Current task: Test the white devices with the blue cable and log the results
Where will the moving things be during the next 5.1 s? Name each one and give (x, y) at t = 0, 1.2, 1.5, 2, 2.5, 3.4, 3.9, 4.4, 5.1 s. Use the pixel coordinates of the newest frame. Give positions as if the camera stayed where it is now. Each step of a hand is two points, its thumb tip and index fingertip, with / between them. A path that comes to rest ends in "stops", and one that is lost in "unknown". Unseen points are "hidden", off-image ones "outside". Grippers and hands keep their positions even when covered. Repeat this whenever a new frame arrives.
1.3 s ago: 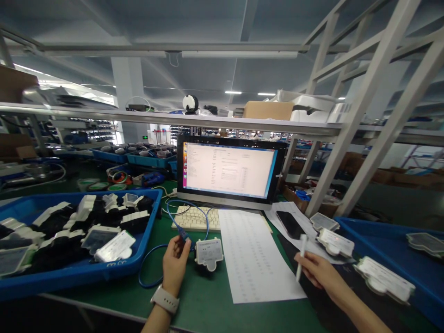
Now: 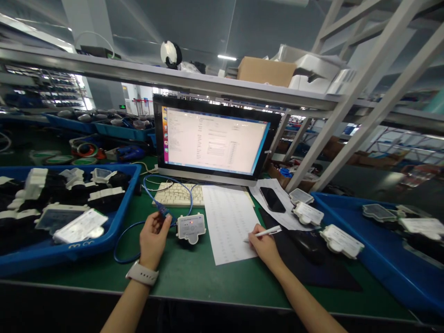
white pen: (264, 233) (263, 232) (263, 232) (270, 236) (263, 254) (275, 233) (268, 233) stops
right hand: (249, 233)/(255, 240) (249, 234)/(254, 240) (250, 234)/(255, 240) (255, 227)/(253, 230) (252, 249)/(249, 235) (258, 228)/(261, 232) (257, 235)/(259, 239) stops

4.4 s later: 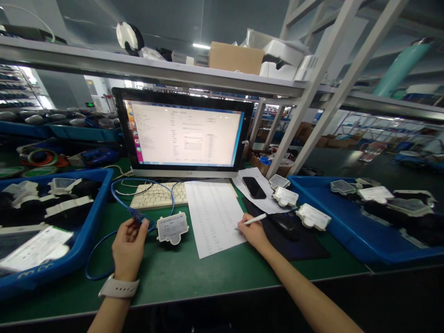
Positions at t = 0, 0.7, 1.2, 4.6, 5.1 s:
white device with clear lid: (172, 228) (172, 228) (172, 228) (378, 203) (365, 199)
right hand: (240, 225)/(243, 229) (240, 223)/(244, 227) (241, 223)/(245, 227) (372, 204)/(380, 199) (373, 204)/(382, 200)

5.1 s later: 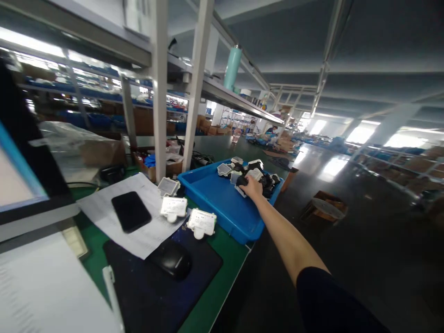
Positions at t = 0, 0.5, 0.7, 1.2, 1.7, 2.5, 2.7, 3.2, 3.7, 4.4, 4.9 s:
white device with clear lid: (243, 186) (137, 308) hidden hidden hidden hidden hidden hidden hidden hidden hidden
right hand: (239, 183)/(243, 178) (111, 297)/(111, 294) unknown

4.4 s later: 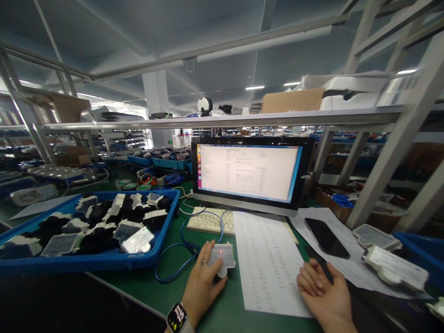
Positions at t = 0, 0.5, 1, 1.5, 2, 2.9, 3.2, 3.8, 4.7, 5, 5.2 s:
blue cable: (191, 247) (191, 247) (191, 247) (191, 247) (191, 247) (191, 247) (191, 247) (192, 249) (194, 239) (200, 235) (209, 239)
left hand: (218, 275)/(222, 264) (218, 275)/(222, 264) (219, 274)/(222, 265) (219, 274)/(223, 264) (219, 275)/(222, 265) (218, 275)/(223, 258) (220, 273)/(220, 256) (197, 238)/(193, 251) (196, 238)/(189, 231) (206, 242)/(199, 229) (212, 247)/(208, 232)

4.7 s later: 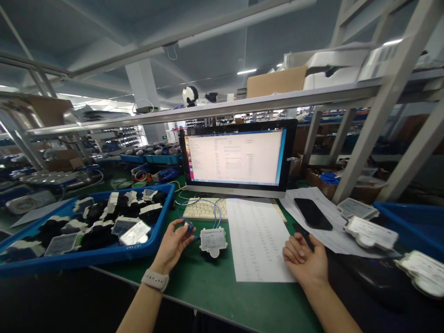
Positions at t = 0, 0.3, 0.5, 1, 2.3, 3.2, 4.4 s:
blue cable: (189, 228) (193, 223) (202, 226) (205, 228) (207, 233) stops
black computer mouse: (371, 277) (371, 277) (371, 277) (371, 277) (359, 275) stops
left hand: (188, 226)/(183, 221) (198, 228)/(191, 218) (204, 232)/(200, 220) (205, 234)/(203, 221) (205, 241)/(207, 231) stops
right hand: (305, 233)/(300, 238) (306, 234)/(301, 239) (306, 233)/(301, 239) (305, 233)/(300, 239) (347, 269)/(345, 255) stops

